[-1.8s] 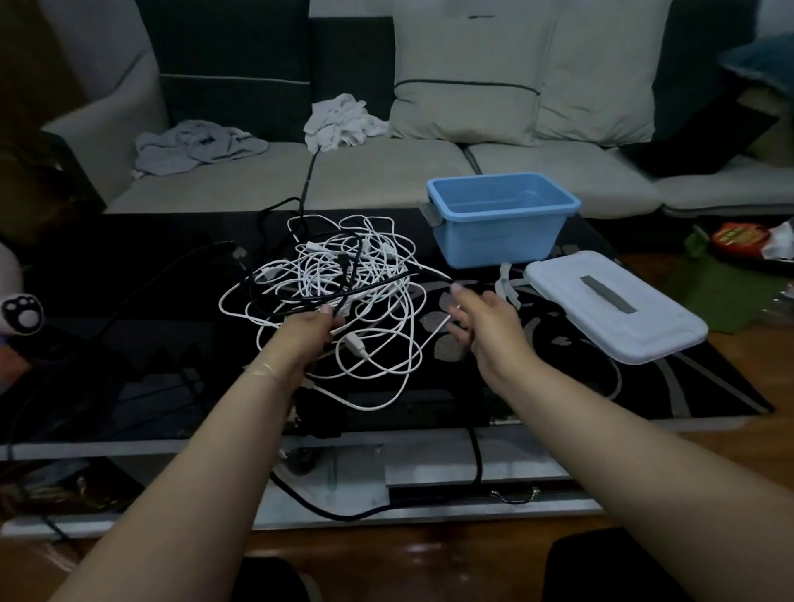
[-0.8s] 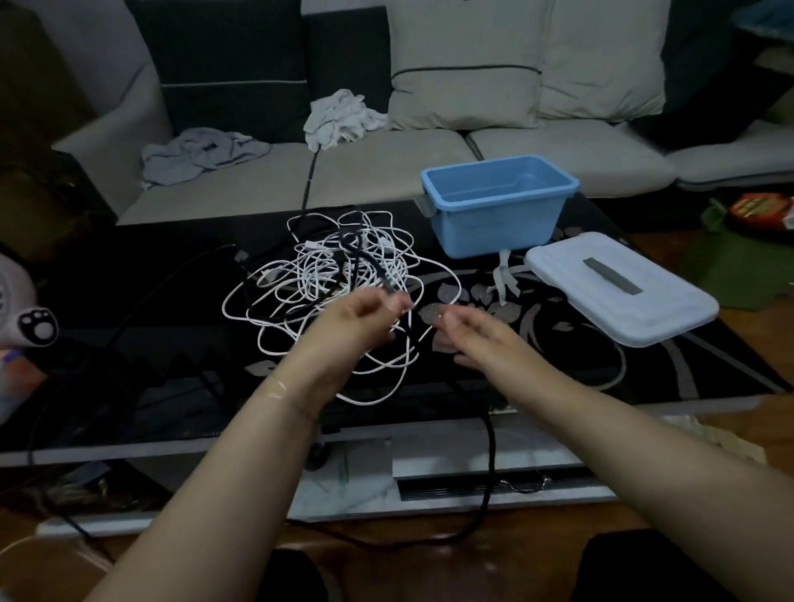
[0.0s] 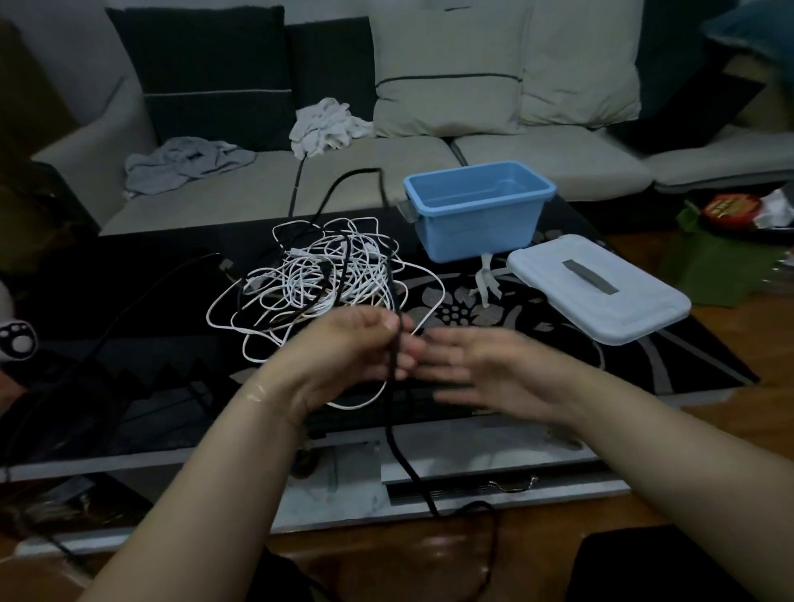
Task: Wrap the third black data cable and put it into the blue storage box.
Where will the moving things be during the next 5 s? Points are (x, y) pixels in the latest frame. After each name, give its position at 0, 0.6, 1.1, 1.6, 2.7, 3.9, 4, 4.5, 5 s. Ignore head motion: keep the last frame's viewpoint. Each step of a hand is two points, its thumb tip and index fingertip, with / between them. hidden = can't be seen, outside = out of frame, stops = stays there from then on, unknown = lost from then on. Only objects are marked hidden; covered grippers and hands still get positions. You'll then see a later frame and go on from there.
thick black data cable: (392, 366) (392, 365) (384, 424) (452, 449) (533, 445) (441, 298) (447, 275) (424, 324) (373, 400)
left hand: (405, 327)/(414, 335) (398, 302)/(390, 262) (383, 283)/(407, 278) (479, 410)/(497, 421) (419, 338)/(419, 329) (400, 294)/(408, 323) (393, 286)/(397, 319) (378, 278)/(419, 281) (372, 297)/(400, 276)
right hand: (442, 363)/(413, 333) (415, 406)/(449, 451) (437, 512)/(476, 484) (453, 320)/(423, 354) (429, 339)/(416, 338) (468, 305)/(467, 312) (485, 287)/(479, 296) (437, 351)/(440, 338) (436, 413)/(400, 384)

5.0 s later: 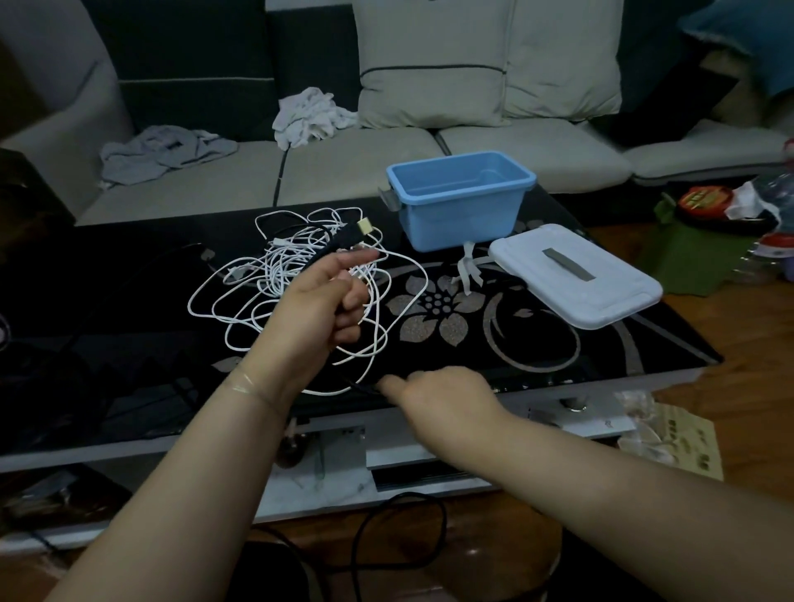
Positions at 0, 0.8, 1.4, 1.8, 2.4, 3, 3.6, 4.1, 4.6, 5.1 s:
thick black data cable: (354, 382) (399, 273) (450, 226) (393, 321) (404, 304) (434, 327) (420, 328) (406, 380) (350, 347) (394, 357)
left hand: (351, 281)/(379, 260) (339, 247)/(374, 301) (344, 258)/(368, 304) (343, 250)/(391, 253) (414, 319)/(419, 317) (415, 312)/(403, 364) (416, 286)/(418, 357) (391, 269)/(451, 283) (342, 251)/(368, 267) (412, 313)/(399, 342)
right hand: (415, 394)/(381, 368) (433, 285)/(432, 318) (510, 236)/(485, 266) (409, 352)/(419, 353) (385, 385)/(385, 378) (405, 332)/(423, 318) (426, 299)/(423, 329) (437, 280)/(404, 297) (363, 405)/(350, 368) (375, 390)/(405, 373)

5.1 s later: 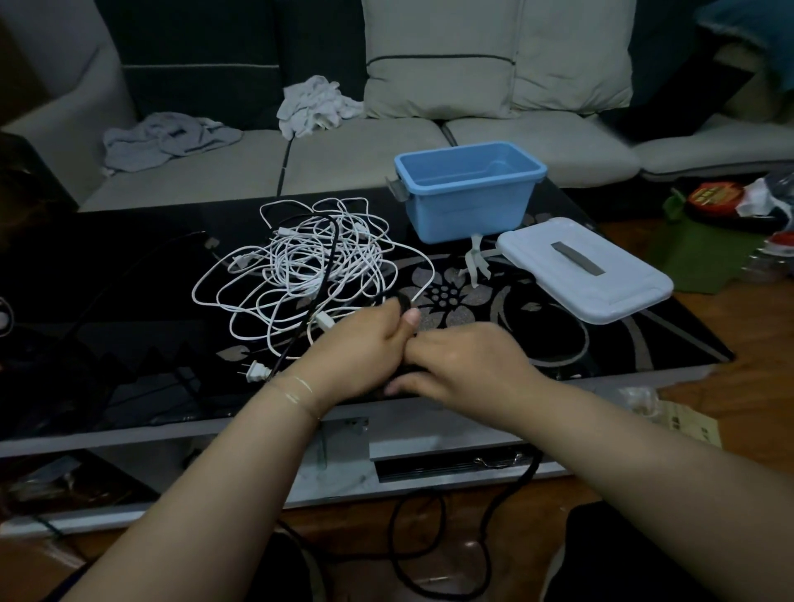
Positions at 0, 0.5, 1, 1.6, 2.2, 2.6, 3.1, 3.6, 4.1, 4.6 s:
thick black data cable: (403, 348) (440, 337) (412, 320) (405, 341) (411, 337) (399, 333) (393, 336) (392, 279) (408, 321) (426, 339)
left hand: (423, 303)/(409, 333) (438, 298)/(412, 370) (408, 267)/(402, 342) (405, 269)/(412, 341) (399, 258)/(473, 307) (386, 242)/(441, 252) (386, 236)/(414, 247) (442, 300)/(401, 257) (444, 336)/(398, 341) (463, 341)/(447, 382)
right hand: (385, 381)/(414, 365) (401, 355)/(420, 304) (419, 321)/(416, 297) (433, 288)/(435, 316) (440, 258)/(427, 311) (405, 317)/(392, 310) (384, 370)/(383, 365) (393, 385)/(394, 390) (411, 391)/(410, 406) (433, 316)/(430, 310)

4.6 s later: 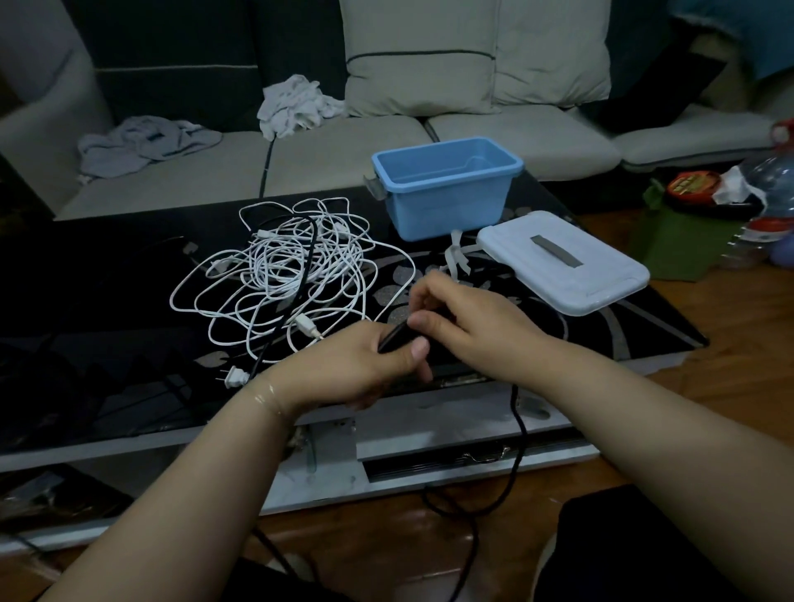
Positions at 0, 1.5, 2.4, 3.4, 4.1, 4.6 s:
thick black data cable: (399, 338) (406, 338) (379, 315) (364, 285) (359, 305) (392, 332)
left hand: (434, 338)/(422, 379) (406, 277)/(400, 348) (341, 244)/(392, 254) (409, 278)/(392, 271) (395, 302)/(382, 319) (424, 331)/(395, 375)
right hand: (405, 314)/(403, 309) (418, 291)/(395, 291) (379, 325)/(377, 315) (362, 356)/(369, 380) (367, 377)/(380, 370) (400, 331)/(391, 299)

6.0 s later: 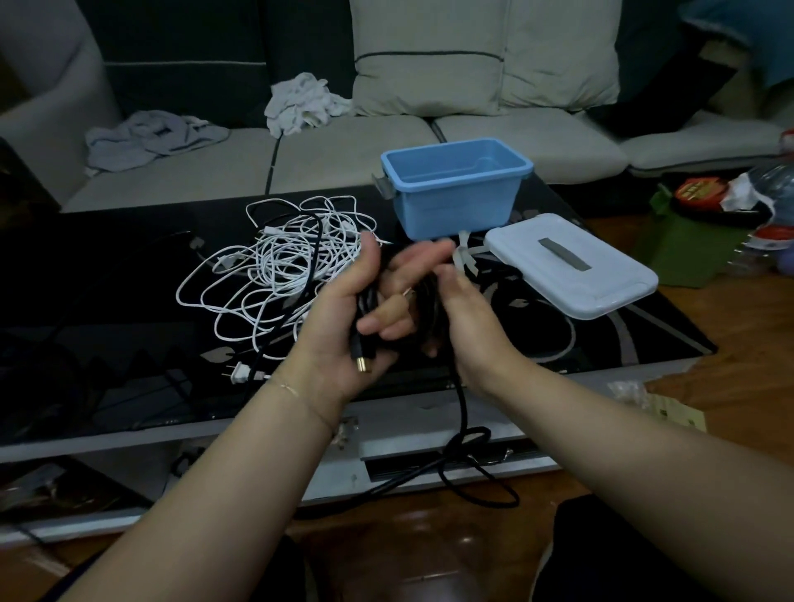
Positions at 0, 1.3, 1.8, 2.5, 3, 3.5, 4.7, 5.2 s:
thick black data cable: (416, 320) (394, 285) (394, 325) (397, 375) (407, 399) (419, 374) (435, 397) (437, 401)
left hand: (369, 235)/(433, 252) (446, 337)/(386, 314) (437, 361)/(389, 342) (410, 431)/(401, 407) (422, 440)/(429, 424) (422, 406)/(421, 403) (422, 313)/(448, 378) (431, 339)/(441, 379)
right hand: (432, 265)/(400, 273) (368, 405)/(376, 400) (401, 393)/(407, 365) (406, 384)/(385, 304) (419, 394)/(410, 367) (418, 385)/(406, 335) (417, 315)/(403, 328) (428, 342)/(445, 363)

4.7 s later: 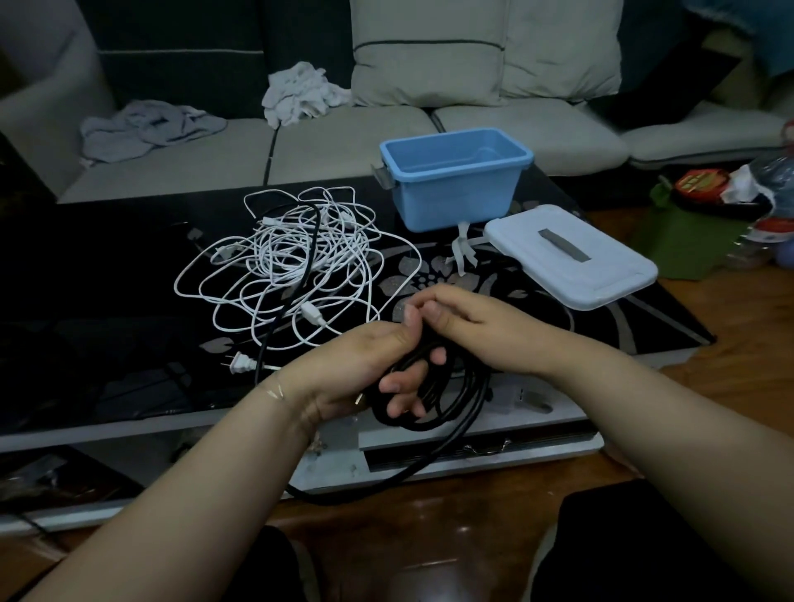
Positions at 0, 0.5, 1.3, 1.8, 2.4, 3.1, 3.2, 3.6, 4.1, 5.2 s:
thick black data cable: (434, 385) (436, 389) (402, 372) (324, 293) (391, 358) (413, 350) (407, 332) (378, 306) (368, 309) (377, 270)
left hand: (422, 300)/(447, 366) (430, 327)/(440, 367) (400, 313)/(403, 351) (278, 217)/(266, 252) (371, 267)/(419, 320) (395, 235)/(467, 260) (365, 220)/(441, 235) (315, 212)/(389, 218) (319, 206)/(375, 216) (427, 278)/(388, 263)
right hand: (416, 303)/(402, 317) (427, 329)/(444, 351) (429, 340)/(405, 332) (434, 395)/(446, 393) (429, 309)/(408, 300) (457, 250)/(400, 286) (452, 255)/(392, 286) (400, 295)/(376, 308) (377, 367)/(370, 344) (413, 356)/(403, 339)

